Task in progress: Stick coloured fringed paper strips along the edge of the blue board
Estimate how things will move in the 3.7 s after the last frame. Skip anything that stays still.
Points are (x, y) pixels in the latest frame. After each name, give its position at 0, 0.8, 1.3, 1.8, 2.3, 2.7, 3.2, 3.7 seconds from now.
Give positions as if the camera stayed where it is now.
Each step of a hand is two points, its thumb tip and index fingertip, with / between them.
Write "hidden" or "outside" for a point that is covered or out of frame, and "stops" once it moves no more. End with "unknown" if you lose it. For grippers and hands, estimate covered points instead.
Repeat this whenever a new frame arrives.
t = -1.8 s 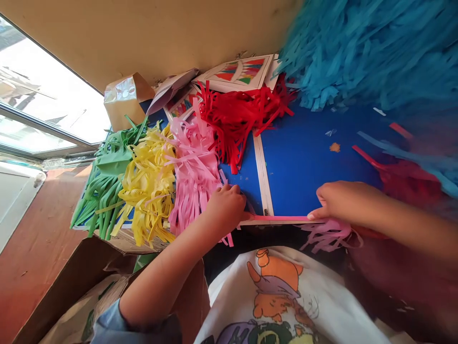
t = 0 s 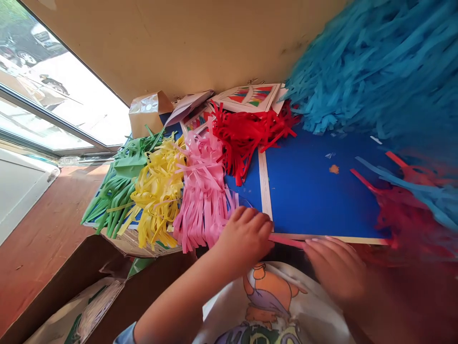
pink fringed paper strip: (290, 243) (283, 272) (278, 265) (276, 263) (281, 261) (307, 285) (321, 314) (302, 308)
left hand: (273, 238)/(271, 225) (315, 293)/(334, 276) (310, 282)/(319, 262) (309, 281)/(315, 257) (301, 276)/(308, 253) (304, 288)/(315, 272) (318, 300)/(328, 299) (304, 284)/(309, 289)
right hand: (315, 254)/(303, 246) (325, 290)/(312, 283) (318, 273)/(319, 275) (319, 272)/(319, 271) (324, 275)/(323, 274) (335, 310)/(327, 294) (319, 300)/(317, 310) (308, 293)/(298, 293)

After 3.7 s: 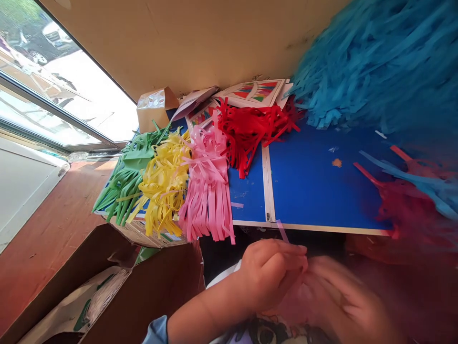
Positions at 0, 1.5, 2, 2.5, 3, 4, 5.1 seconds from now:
pink fringed paper strip: (301, 287) (308, 264) (309, 233) (287, 222) (288, 225) (296, 250) (301, 264)
small piece of clear tape: (333, 149) (333, 149) (333, 149) (326, 169) (313, 206) (302, 247) hidden
left hand: (303, 265)/(307, 268) (309, 276)/(307, 270) (314, 230)/(314, 234) (288, 215)/(288, 227) (294, 217)/(293, 234) (302, 247)/(295, 256) (300, 272)/(303, 277)
right hand: (306, 274)/(297, 275) (315, 247)/(321, 267) (340, 161)/(333, 155) (332, 148)/(327, 150) (318, 207)/(319, 204) (310, 253)/(310, 255) (316, 265)/(301, 272)

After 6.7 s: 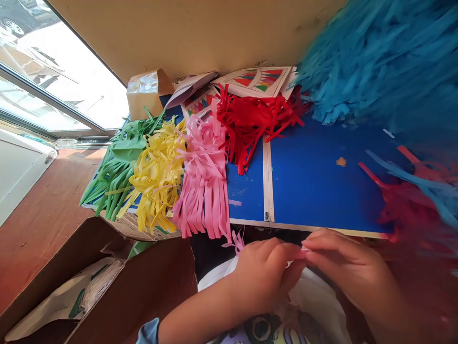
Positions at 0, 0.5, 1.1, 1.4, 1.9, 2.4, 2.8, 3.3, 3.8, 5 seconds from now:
pink fringed paper strip: (295, 254) (296, 257) (300, 259) (295, 251) (295, 248) (296, 247) (291, 241) (291, 236) (279, 227) (289, 230)
left hand: (302, 262)/(300, 254) (299, 272)/(306, 261) (306, 263)/(301, 267) (299, 257)/(298, 264) (294, 251)/(296, 253) (293, 252)/(295, 257) (296, 243)/(295, 242) (296, 235)/(292, 239) (290, 220)/(283, 227) (291, 230)/(290, 236)
right hand: (306, 253)/(305, 251) (309, 268)/(307, 269) (306, 264)/(306, 267) (302, 259)/(297, 257) (302, 255)/(300, 256) (307, 253)/(297, 253) (319, 236)/(323, 237) (330, 211)/(331, 204) (355, 160)/(346, 158) (296, 231)/(298, 226)

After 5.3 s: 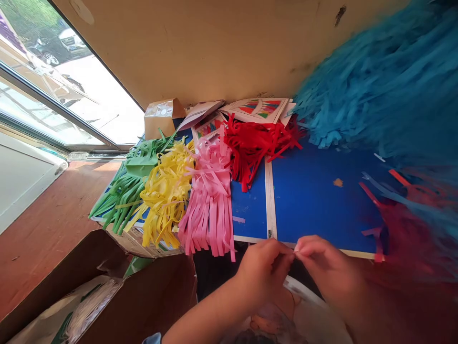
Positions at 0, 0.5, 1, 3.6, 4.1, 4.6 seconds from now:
pink fringed paper strip: (293, 251) (293, 254) (289, 256) (454, 211) hidden hidden
left hand: (288, 256)/(293, 262) (287, 258)/(290, 252) (281, 257)/(287, 257) (296, 257)/(298, 253) (220, 242)/(225, 239) (195, 243)/(200, 241)
right hand: (301, 252)/(301, 257) (294, 251)/(297, 254) (291, 255)/(289, 254) (445, 127)/(457, 148) (273, 155)/(273, 153) (251, 152)/(250, 151)

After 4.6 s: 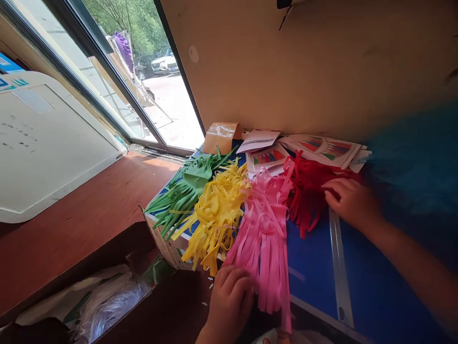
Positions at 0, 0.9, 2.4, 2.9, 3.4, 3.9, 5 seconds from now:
left hand: (250, 282)/(255, 281) (219, 211)/(220, 205) (216, 212)/(220, 206) (213, 214)/(215, 206) (215, 216)/(215, 207) (215, 217)/(215, 208) (236, 240)/(235, 225)
right hand: (322, 194)/(317, 191) (334, 318)/(328, 300) (215, 218)/(220, 203) (218, 205)/(218, 196) (221, 200)/(220, 198) (223, 211)/(220, 206) (221, 190)/(221, 190)

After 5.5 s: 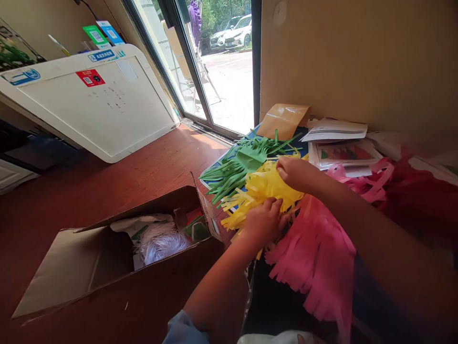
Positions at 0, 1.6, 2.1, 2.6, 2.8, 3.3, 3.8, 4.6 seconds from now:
yellow fringed paper sheet: (270, 183) hidden hidden outside outside outside outside outside
left hand: (289, 217)/(281, 201) (242, 183)/(250, 171) (219, 177)/(227, 168) outside outside outside outside outside

